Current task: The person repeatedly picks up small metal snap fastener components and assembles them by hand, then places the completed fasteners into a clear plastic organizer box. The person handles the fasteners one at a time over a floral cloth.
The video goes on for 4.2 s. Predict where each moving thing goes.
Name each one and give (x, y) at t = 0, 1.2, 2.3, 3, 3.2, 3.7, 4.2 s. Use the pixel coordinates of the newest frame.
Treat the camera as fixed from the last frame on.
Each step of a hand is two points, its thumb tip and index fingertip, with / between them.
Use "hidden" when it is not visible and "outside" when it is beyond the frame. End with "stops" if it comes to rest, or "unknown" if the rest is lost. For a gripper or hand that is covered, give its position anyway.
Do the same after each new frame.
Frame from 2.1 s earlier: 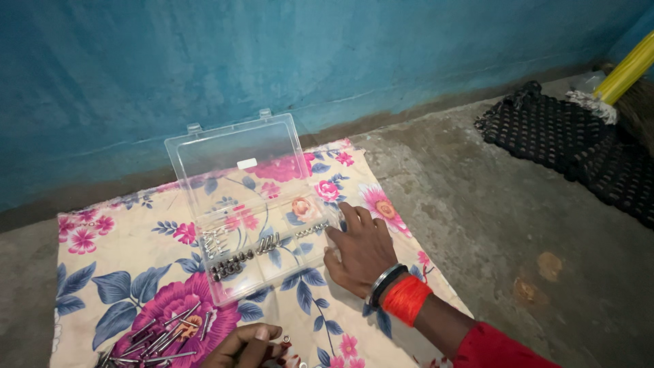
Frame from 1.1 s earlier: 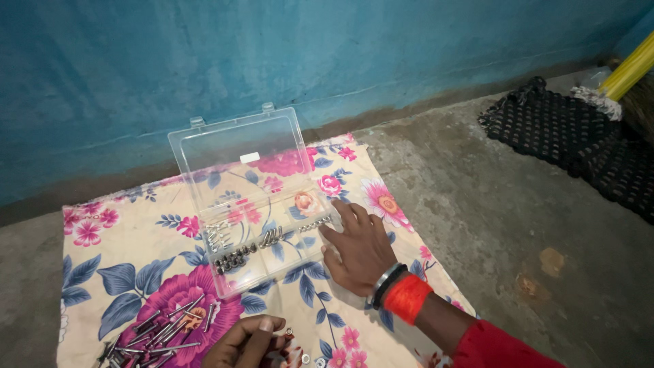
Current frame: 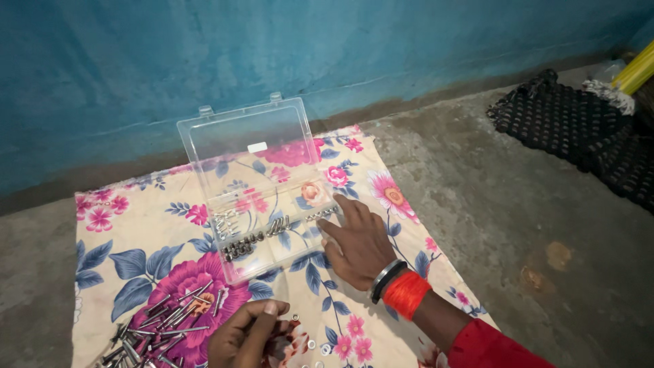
right hand: (328, 245)/(321, 221) (344, 235)/(337, 212) (320, 287)/(317, 265) (315, 316)/(310, 291) (315, 318)/(311, 293) (309, 315)/(306, 289) (310, 313)/(305, 290)

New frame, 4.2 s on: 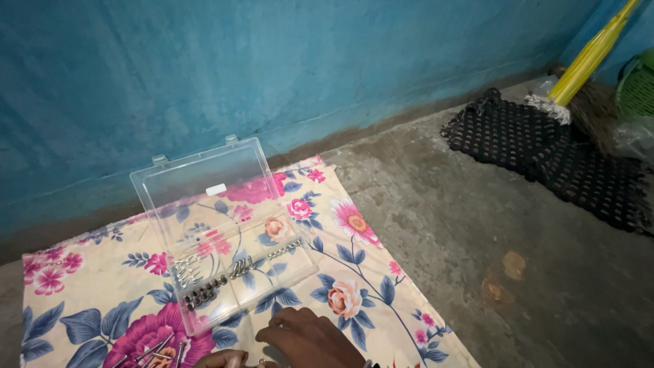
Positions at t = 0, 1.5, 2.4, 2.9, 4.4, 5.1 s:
right hand: (267, 366)/(262, 340) (268, 364)/(262, 313) outside/(252, 326) outside/(252, 325) outside outside

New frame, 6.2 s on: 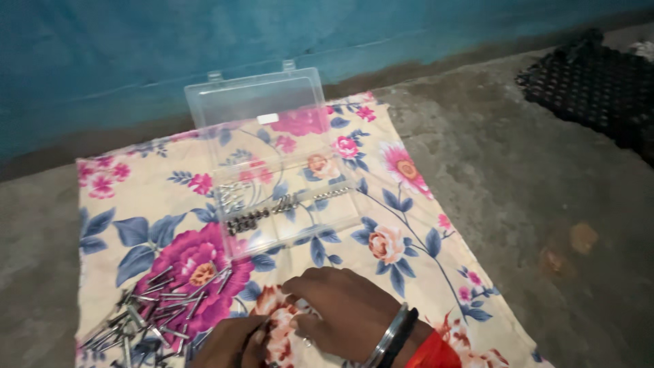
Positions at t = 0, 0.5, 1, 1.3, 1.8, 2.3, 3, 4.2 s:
small silver metal pin: hidden (262, 312) (268, 320) (258, 326) (334, 299) (326, 330) (267, 323) (274, 314)
left hand: (259, 333)/(259, 323) (249, 324)/(254, 306) (261, 330)/(266, 314) (250, 341)/(252, 327) (100, 364)/(89, 351) (231, 350)/(219, 328) (266, 341)/(269, 318) (259, 337)/(264, 320)
right hand: (303, 322)/(288, 291) (287, 308)/(276, 292) (283, 310)/(272, 297) (279, 319)/(269, 305) (312, 311)/(303, 297) (322, 340)/(328, 327) (273, 322)/(273, 321) (282, 309)/(281, 309)

